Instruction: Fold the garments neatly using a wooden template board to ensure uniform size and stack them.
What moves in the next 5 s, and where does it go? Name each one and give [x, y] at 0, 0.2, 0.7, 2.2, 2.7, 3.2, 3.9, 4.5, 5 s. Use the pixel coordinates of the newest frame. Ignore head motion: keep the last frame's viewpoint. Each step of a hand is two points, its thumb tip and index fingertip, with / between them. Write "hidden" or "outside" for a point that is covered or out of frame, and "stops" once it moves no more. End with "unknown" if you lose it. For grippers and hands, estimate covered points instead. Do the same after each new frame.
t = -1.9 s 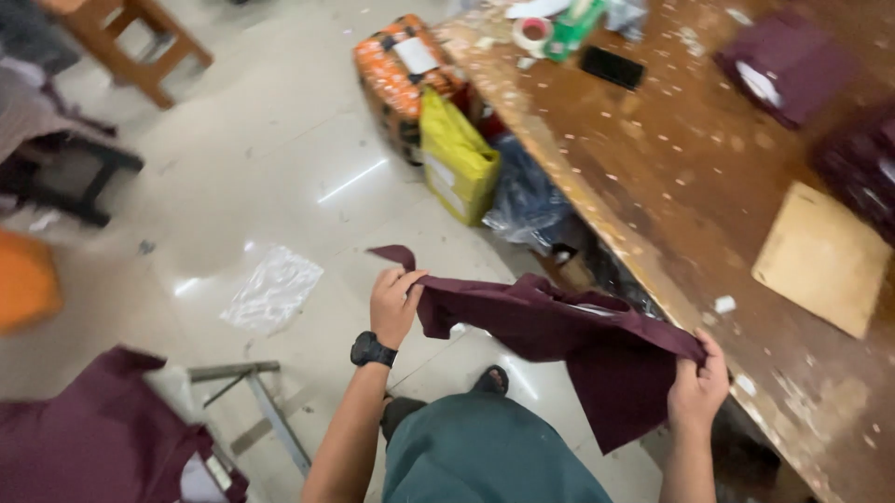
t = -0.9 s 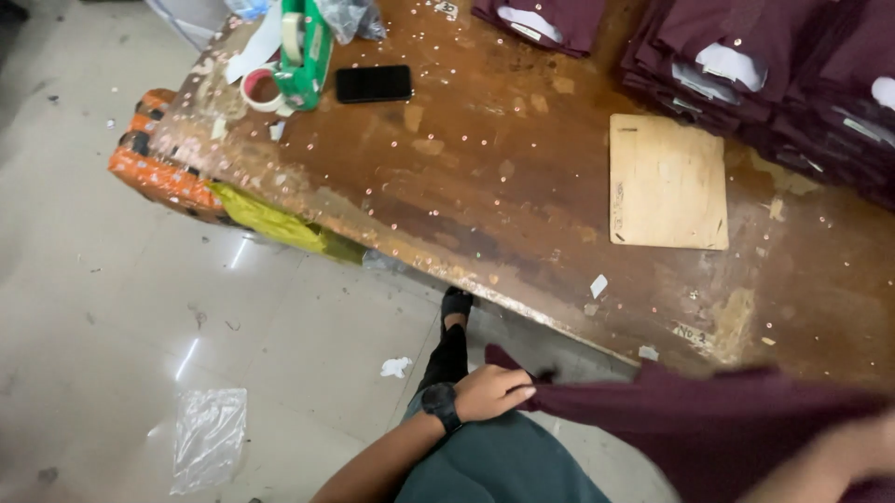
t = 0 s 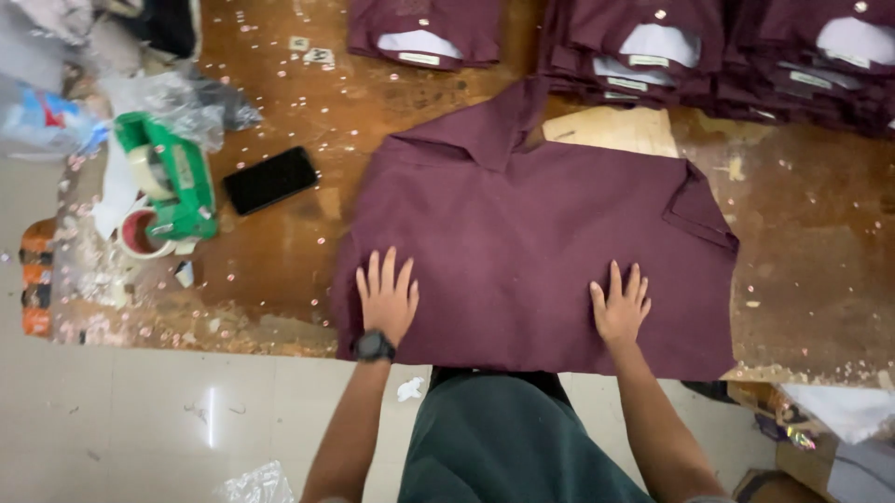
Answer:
maroon shirt: [538, 251] [540, 250] [546, 242] [547, 243] [554, 246] [528, 257] [528, 257] [528, 257] [557, 263]
wooden template board: [615, 131] [615, 131] [615, 131] hidden hidden [771, 199] [377, 287] [395, 260] [395, 260]
left hand: [415, 282]/[412, 260] [430, 241]/[422, 216] [429, 241]/[414, 215] [596, 261]/[595, 229] [595, 262]/[593, 230] [427, 290]/[424, 279] [318, 324]/[302, 303] [337, 362]/[323, 348] [393, 413]/[384, 396]
right hand: [592, 285]/[612, 265] [602, 265]/[621, 242] [671, 195]/[685, 176] [705, 203]/[739, 189] unknown

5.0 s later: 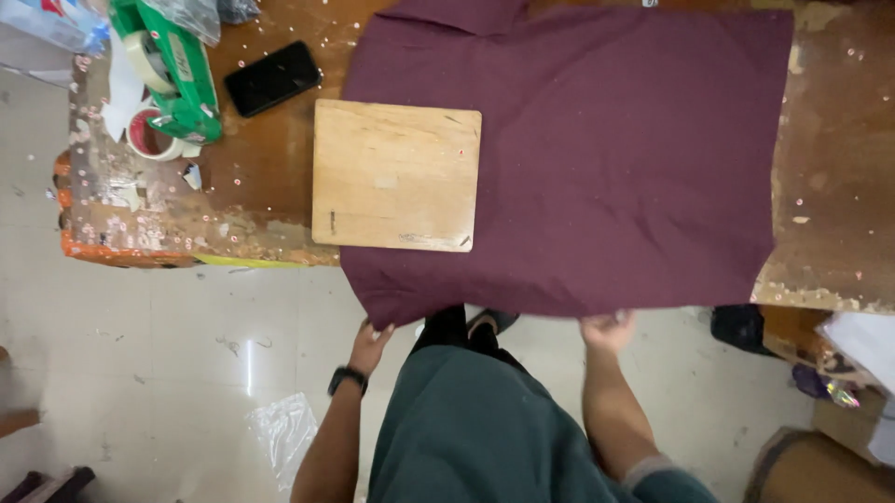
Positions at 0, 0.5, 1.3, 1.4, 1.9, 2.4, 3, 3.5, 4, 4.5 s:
maroon shirt: [566, 161] [598, 174] [578, 148] [580, 145] [587, 153] [595, 137] [585, 152] [581, 145] [578, 147] [584, 141]
left hand: [395, 326]/[388, 312] [377, 185]/[359, 171] [497, 232]/[503, 205] [499, 232]/[505, 205] [513, 213]/[518, 195] [549, 148]/[574, 133] [516, 211]/[527, 183] stops
right hand: [629, 318]/[620, 306] [806, 271]/[806, 261] [686, 247]/[710, 242] [714, 237]/[741, 230] [711, 204]/[713, 192] [616, 229]/[628, 199] [757, 233]/[784, 230] [759, 221]/[776, 219] [777, 229]/[790, 233] [601, 236]/[606, 208]

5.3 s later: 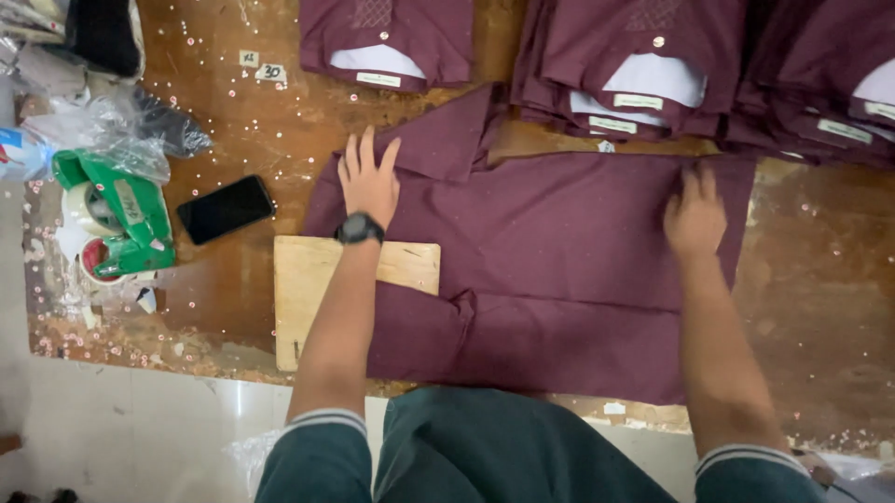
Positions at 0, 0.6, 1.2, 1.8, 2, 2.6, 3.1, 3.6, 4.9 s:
maroon shirt: [531, 272] [517, 315] [514, 320] [520, 312] [520, 312] [520, 312] [518, 315] [501, 291] [440, 293]
black smartphone: [225, 210] [225, 210] [225, 210] [224, 209] [219, 209] [230, 217] [220, 229] stops
left hand: [392, 178]/[400, 150] [311, 334]/[312, 333] [426, 350]/[422, 323] [291, 221]/[264, 197] [291, 208]/[272, 183] [242, 230]/[203, 205] [374, 313]/[351, 282] [598, 392]/[599, 365] [516, 384]/[509, 375]
right hand: [678, 203]/[688, 171] [693, 363]/[699, 353] [597, 359]/[613, 335] [610, 405]/[631, 392] [584, 420]/[602, 407] [533, 406]/[544, 396] [536, 370]/[548, 355] [761, 331]/[784, 327] [602, 355]/[575, 352]

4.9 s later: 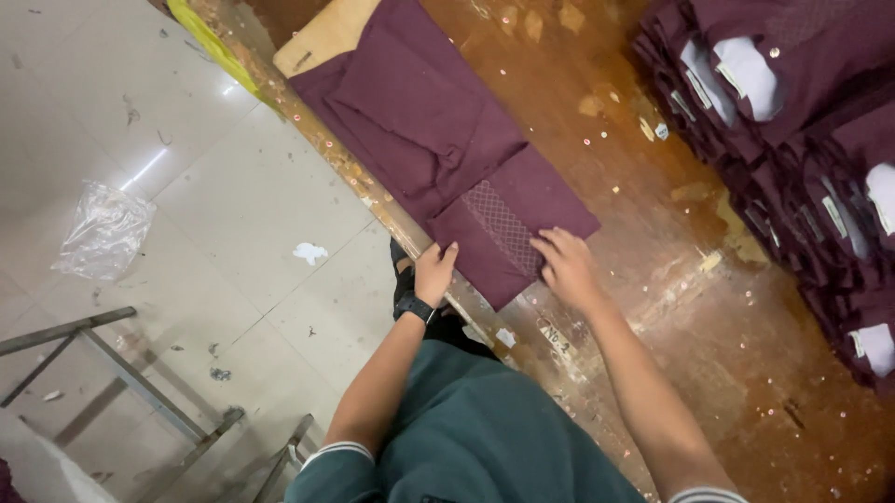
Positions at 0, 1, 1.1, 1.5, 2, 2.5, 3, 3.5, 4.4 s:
maroon shirt: [441, 154] [427, 128] [424, 124] [420, 125] [433, 72] [426, 89] [429, 96] stops
wooden template board: [324, 35] [324, 35] [324, 35] [336, 20] [413, 100] [403, 173] [409, 183] [395, 175] [480, 303]
left hand: [458, 242]/[454, 238] [332, 104]/[341, 112] [324, 101]/[333, 111] [298, 65]/[291, 80] [293, 79]/[292, 61] [328, 113]/[324, 106] [338, 124]/[334, 113] [327, 99]/[320, 83] [414, 36]/[431, 7]
right hand: [549, 260]/[533, 238] [329, 16]/[330, 12] [319, 2]/outside outside [479, 21]/[481, 19] [472, 135]/[480, 123] [470, 130]/[480, 125] [478, 146]/[489, 148] [517, 359]/[515, 363]

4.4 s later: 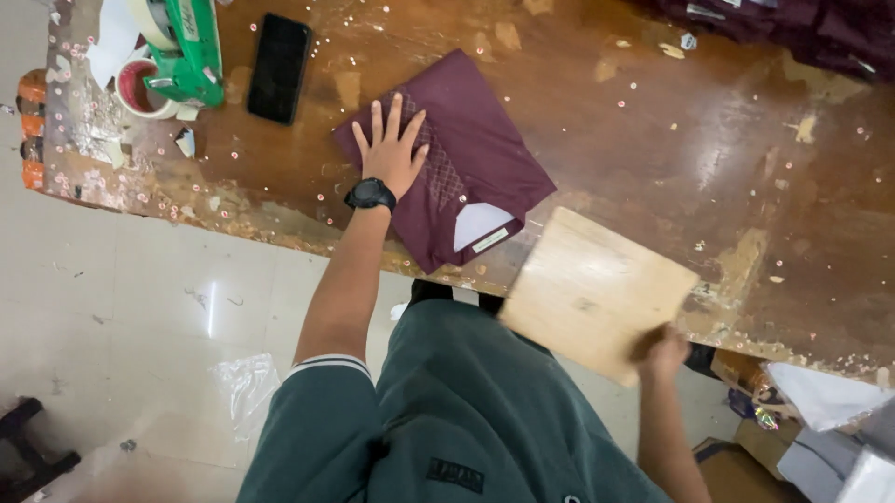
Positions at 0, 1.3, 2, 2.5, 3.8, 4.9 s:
maroon shirt: [447, 161] [508, 210] [653, 326] [719, 340] [836, 271] outside
wooden template board: [598, 295] [678, 165] stops
left hand: [424, 144]/[423, 111] [452, 241]/[441, 218] [627, 337]/[632, 301] [708, 358]/[708, 321] [856, 304]/[849, 270] outside
right hand: [668, 327]/[667, 330] [556, 239]/[557, 231] [689, 382]/[687, 377] [782, 403]/[776, 393] outside outside

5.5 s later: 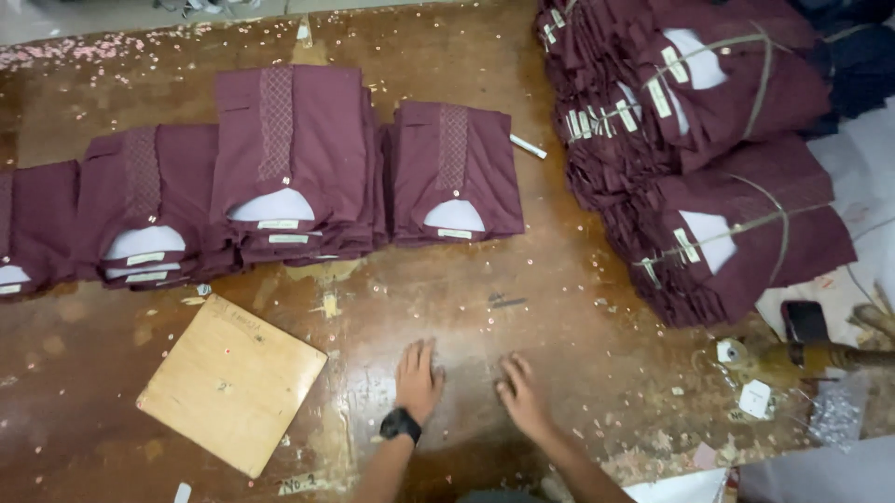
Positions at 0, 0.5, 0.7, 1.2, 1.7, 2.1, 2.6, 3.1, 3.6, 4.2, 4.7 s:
left hand: [439, 371]/[432, 341] [442, 472]/[435, 437] [451, 492]/[444, 459] outside outside outside outside outside outside outside outside
right hand: [501, 384]/[501, 362] [475, 416]/[479, 391] [460, 456]/[458, 428] outside outside outside outside outside outside outside outside

